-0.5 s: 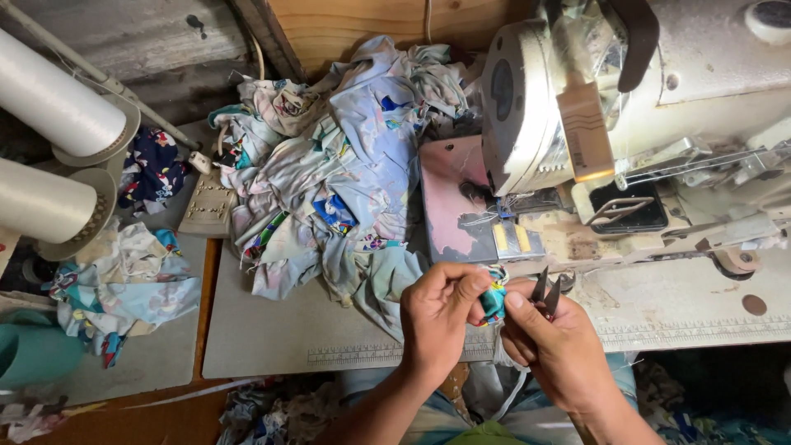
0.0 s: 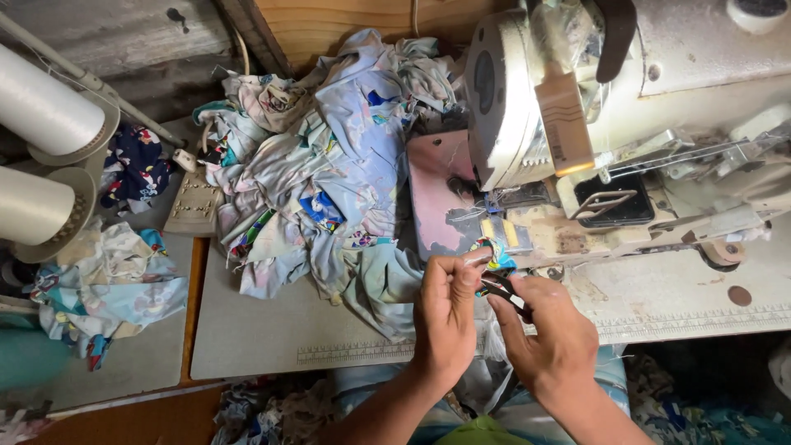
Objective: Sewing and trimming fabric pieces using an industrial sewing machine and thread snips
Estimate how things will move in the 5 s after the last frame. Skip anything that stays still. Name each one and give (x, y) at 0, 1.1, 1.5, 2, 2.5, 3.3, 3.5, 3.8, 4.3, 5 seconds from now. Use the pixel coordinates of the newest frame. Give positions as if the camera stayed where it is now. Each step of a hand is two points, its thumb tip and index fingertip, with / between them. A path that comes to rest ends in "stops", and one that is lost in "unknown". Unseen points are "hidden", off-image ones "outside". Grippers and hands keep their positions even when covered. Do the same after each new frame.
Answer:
light blue fabric piece with colorful teal trim: (395, 290) (442, 318) (433, 315) (433, 320) (416, 336) (411, 332) (413, 330) (415, 328) (413, 337) (406, 339)
black thread snips: (509, 294) (589, 353) (589, 412) outside (498, 434) (471, 425) (476, 422) (483, 440) stops
left hand: (465, 271)/(471, 278) (500, 427)/(486, 422) (500, 399)/(500, 392) (461, 407)/(475, 413) (428, 420)/(425, 404) (457, 439)/(441, 413) (453, 438)/(447, 413) (425, 403)/(439, 406) (444, 444)/(440, 432) outside/(446, 442)
right hand: (494, 301)/(514, 283) (557, 327)/(551, 316) (559, 392)/(550, 389) (503, 436)/(495, 423) (495, 444)/(493, 415) (474, 438)/(475, 422) (479, 431)/(477, 422) outside/(484, 438) outside/(479, 433) outside/(477, 430)

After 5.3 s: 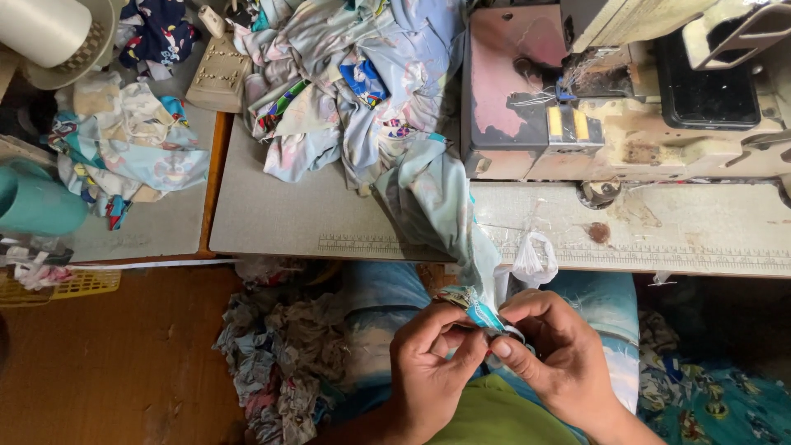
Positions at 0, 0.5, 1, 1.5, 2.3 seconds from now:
black thread snips: (512, 334) (515, 327) (511, 323) (510, 321) (509, 317)
right hand: (502, 343)/(504, 320) (504, 339)/(506, 316) (503, 338)/(506, 314) (509, 326)/(508, 319) (509, 329)/(509, 310)

